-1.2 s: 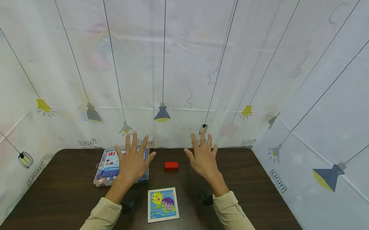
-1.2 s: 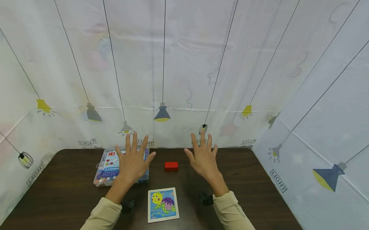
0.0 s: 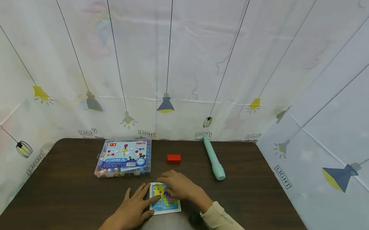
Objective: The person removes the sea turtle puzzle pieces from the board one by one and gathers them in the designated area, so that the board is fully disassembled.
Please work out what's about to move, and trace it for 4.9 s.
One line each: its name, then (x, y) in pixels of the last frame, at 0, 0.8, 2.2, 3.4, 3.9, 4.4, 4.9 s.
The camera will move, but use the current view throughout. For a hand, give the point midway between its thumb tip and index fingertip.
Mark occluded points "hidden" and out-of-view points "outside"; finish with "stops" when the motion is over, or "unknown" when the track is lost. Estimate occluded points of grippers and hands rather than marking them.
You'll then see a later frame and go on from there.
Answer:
blue corner puzzle piece with part of yellow turtle head: (157, 189) hidden hidden (183, 187) (183, 187) hidden hidden
left hand: (166, 202) (164, 211) stops
right hand: (168, 183) (160, 195) (159, 197) (188, 184) (187, 183) (168, 193) (168, 193)

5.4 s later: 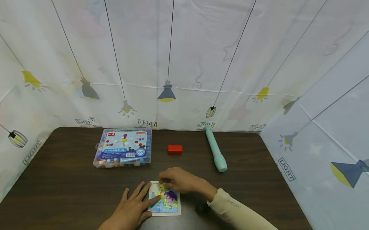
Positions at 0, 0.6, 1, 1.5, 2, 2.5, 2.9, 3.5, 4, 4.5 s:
blue edge puzzle piece with yellow patch: (164, 185) (195, 179) (194, 180) hidden hidden hidden (196, 180) stops
blue corner puzzle piece with purple tab: (173, 187) (173, 187) (173, 187) (173, 187) (173, 187) (174, 185) (199, 181) (207, 182) stops
right hand: (171, 184) (201, 176) (200, 175) (188, 177) (177, 185) (177, 186) (200, 174) (214, 173) (211, 175) (189, 181)

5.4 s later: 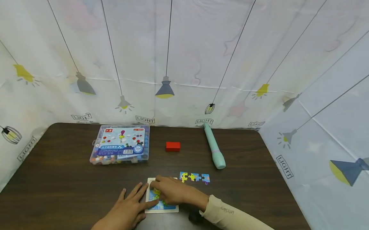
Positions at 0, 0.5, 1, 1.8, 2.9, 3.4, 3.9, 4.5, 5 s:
blue edge puzzle piece with yellow tab: (153, 194) (154, 194) (155, 192) (182, 186) hidden hidden hidden (183, 189) (183, 189)
purple and yellow-green puzzle piece: (162, 195) (162, 195) (162, 195) (162, 195) (162, 195) (160, 193) (160, 192) (195, 189) (194, 190)
right hand: (162, 193) (165, 191) (164, 188) (188, 184) (173, 185) (168, 189) (167, 189) (201, 183) (200, 184)

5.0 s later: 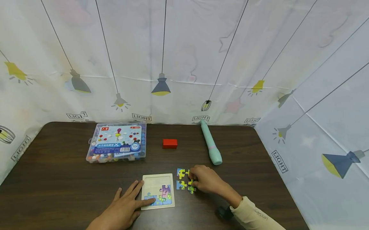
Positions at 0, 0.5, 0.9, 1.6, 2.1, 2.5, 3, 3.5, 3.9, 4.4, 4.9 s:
purple turtle shell puzzle piece: (166, 190) (166, 190) (166, 190) (165, 188) (177, 181) (198, 183) (201, 185) stops
right hand: (197, 180) (194, 177) (174, 182) (170, 187) (183, 179) (206, 179) (206, 182) (205, 181) (191, 177) (159, 196) (158, 196)

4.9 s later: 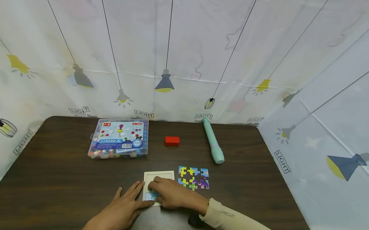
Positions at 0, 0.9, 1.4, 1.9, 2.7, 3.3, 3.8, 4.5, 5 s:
blue water corner puzzle piece: (150, 197) (150, 199) (181, 186) (182, 197) hidden hidden hidden (182, 198) (182, 198)
blue edge puzzle piece with green flipper: (160, 198) (160, 198) (160, 198) (160, 198) (160, 198) (158, 198) (163, 194) (193, 197) (193, 199)
right hand: (160, 193) (158, 195) (187, 183) (187, 191) (168, 189) (165, 192) (172, 189) (198, 192) (197, 193)

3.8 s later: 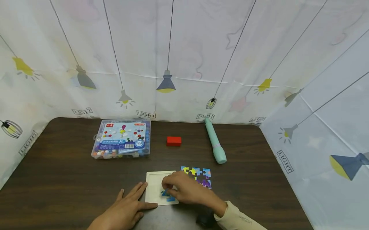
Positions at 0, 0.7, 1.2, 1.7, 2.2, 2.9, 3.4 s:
blue edge puzzle piece with green flipper: (165, 194) (195, 197) stops
blue corner puzzle piece with pink and green patch: (171, 199) (171, 199) (171, 199) (171, 199) (171, 195) (181, 192) (209, 198)
right hand: (174, 189) (200, 192) (199, 193) (195, 184) (178, 192) (189, 189) (215, 192)

